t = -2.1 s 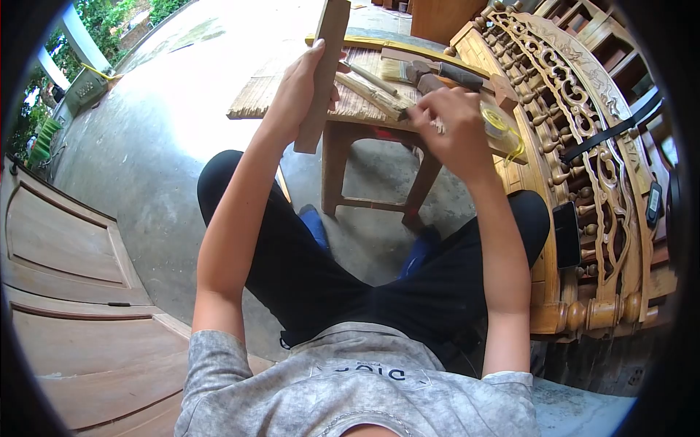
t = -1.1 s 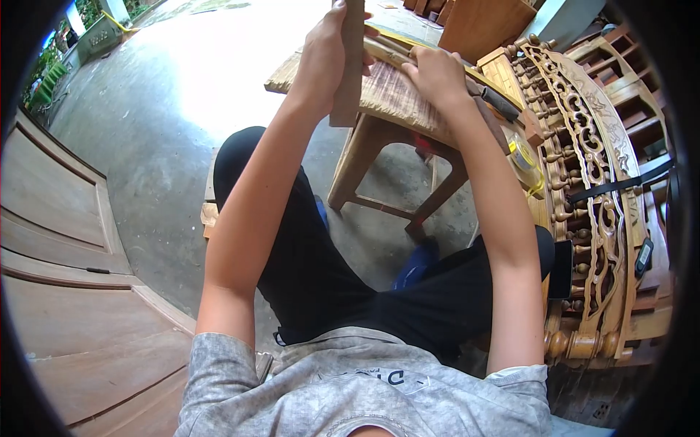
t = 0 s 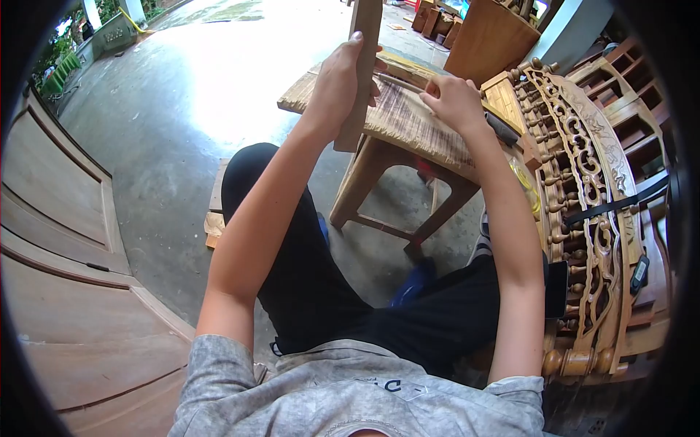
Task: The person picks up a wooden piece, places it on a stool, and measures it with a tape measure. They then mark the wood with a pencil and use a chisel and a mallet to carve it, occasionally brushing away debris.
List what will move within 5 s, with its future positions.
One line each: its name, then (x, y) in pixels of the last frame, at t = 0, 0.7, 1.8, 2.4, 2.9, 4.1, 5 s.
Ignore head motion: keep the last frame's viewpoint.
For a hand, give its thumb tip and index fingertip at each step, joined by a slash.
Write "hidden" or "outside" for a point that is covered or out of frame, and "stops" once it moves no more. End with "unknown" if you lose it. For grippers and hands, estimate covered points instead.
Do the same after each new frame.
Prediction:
flat brown wooden piece: (360, 71) (397, 95) (393, 116) stops
dark wooden mallet: hidden (481, 146) (527, 145) (526, 150) (519, 151) (505, 152) (547, 159)
slim chisel: hidden hidden (415, 86) (421, 83) (446, 82) (462, 140) (470, 141)
left hand: (358, 39)/(377, 56) (413, 71)/(419, 89) (405, 86)/(405, 77) (422, 85)/(410, 75) (447, 76)/(440, 77) (466, 158)/(482, 138) (492, 154)/(481, 145)
right hand: (423, 95)/(432, 93) (493, 128)/(500, 128) (542, 137)/(521, 141) (541, 139)/(522, 142) (533, 139)/(514, 143) (486, 148)/(493, 143) (551, 150)/(534, 153)

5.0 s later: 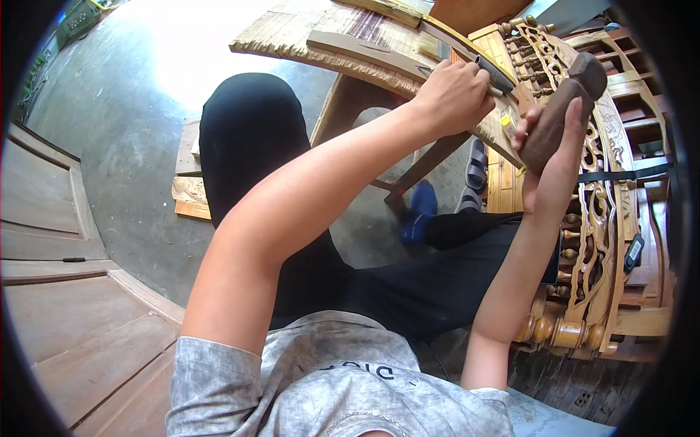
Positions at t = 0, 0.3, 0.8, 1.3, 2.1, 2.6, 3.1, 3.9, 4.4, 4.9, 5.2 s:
dark wooden mallet: (562, 113) (536, 122) (542, 137) (514, 119) (553, 142) (524, 137) (470, 107) (488, 116) (491, 115) stops
slim chisel: (465, 81) (466, 79) (459, 78) (456, 70) (446, 63) (437, 60) (422, 54) (361, 34) (413, 51) (442, 68) (441, 67)
left hand: (491, 98)/(477, 87) (489, 96)/(475, 84) (487, 87)/(472, 77) (485, 82)/(470, 73) (473, 75)/(463, 68) (464, 72)/(453, 66) (452, 67)/(441, 59) (389, 53)/(384, 45) (431, 71)/(430, 55) (459, 91)/(463, 70) (461, 84)/(456, 71)
right hand: (571, 102)/(547, 103) (533, 116)/(527, 115) (540, 128)/(529, 122) (509, 128)/(499, 124) (545, 132)/(529, 122) (513, 123)/(495, 120) (469, 116)/(455, 122) (493, 120)/(468, 114) stops

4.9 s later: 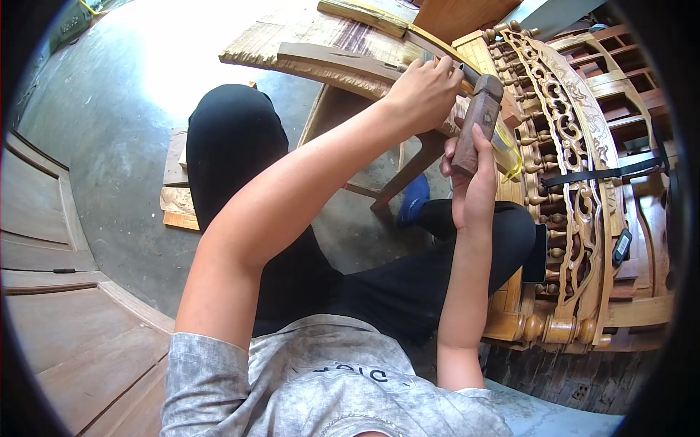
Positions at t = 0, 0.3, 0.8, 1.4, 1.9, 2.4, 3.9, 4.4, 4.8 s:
dark wooden mallet: (477, 125) (478, 125) (472, 123) (473, 122) (487, 121) (460, 114) (514, 121) (514, 124) (486, 110)
slim chisel: (427, 78) (425, 76) (424, 74) (424, 69) (422, 70) (415, 66) (404, 57) (399, 56) (396, 53)
left hand: (444, 99)/(447, 79) (445, 92)/(440, 80) (453, 86)/(442, 74) (451, 78)/(438, 69) (449, 78)/(436, 70) (447, 78)/(435, 68) (428, 63)/(415, 57) (425, 62)/(411, 57) (424, 61)/(409, 54)
right hand: (481, 129)/(457, 121) (478, 130)/(456, 123) (471, 130)/(456, 129) (474, 129)/(457, 125) (479, 122)/(469, 126) (452, 124)/(443, 128) (509, 126)/(492, 116) (505, 125)/(493, 119) (474, 120)/(467, 115)

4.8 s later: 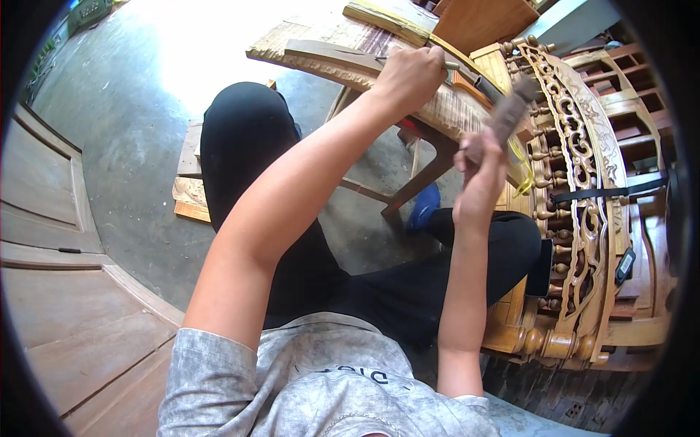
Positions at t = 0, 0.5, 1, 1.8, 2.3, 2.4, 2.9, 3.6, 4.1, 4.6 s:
dark wooden mallet: (501, 122) (520, 132) (523, 145) (518, 127) (527, 142) (511, 139) (516, 137) (495, 128) (501, 128) (503, 127)
left hand: (444, 71)/(430, 64) (442, 71)/(428, 64) (438, 71)/(425, 63) (436, 72)/(424, 63) (432, 69)/(422, 60) (430, 68)/(421, 60) (431, 65)/(420, 56) (449, 83)/(440, 70) (430, 72)/(433, 60) (433, 63)/(426, 51)
right hand: (489, 131)/(482, 127) (503, 136)/(496, 132) (504, 140)/(502, 136) (510, 139)/(499, 132) (515, 140)/(507, 134) (488, 136)/(483, 134) (500, 137)/(497, 132) (489, 136)/(479, 130) (496, 137)/(483, 130) (500, 137)/(486, 129)

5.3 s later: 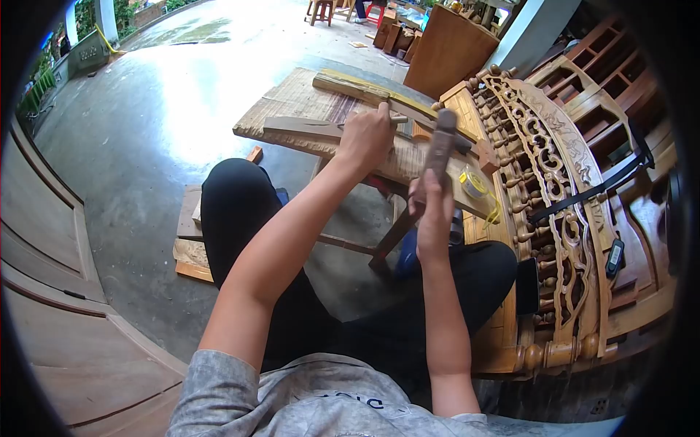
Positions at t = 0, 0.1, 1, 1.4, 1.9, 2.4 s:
dark wooden mallet: (437, 157) (459, 157) (491, 175) (460, 163) (412, 155) (450, 165)
right hand: (434, 173)/(424, 174) (452, 171)/(444, 170) (470, 180)/(464, 175) (460, 171)/(448, 169) (414, 173)/(408, 177) (429, 175)/(426, 175)

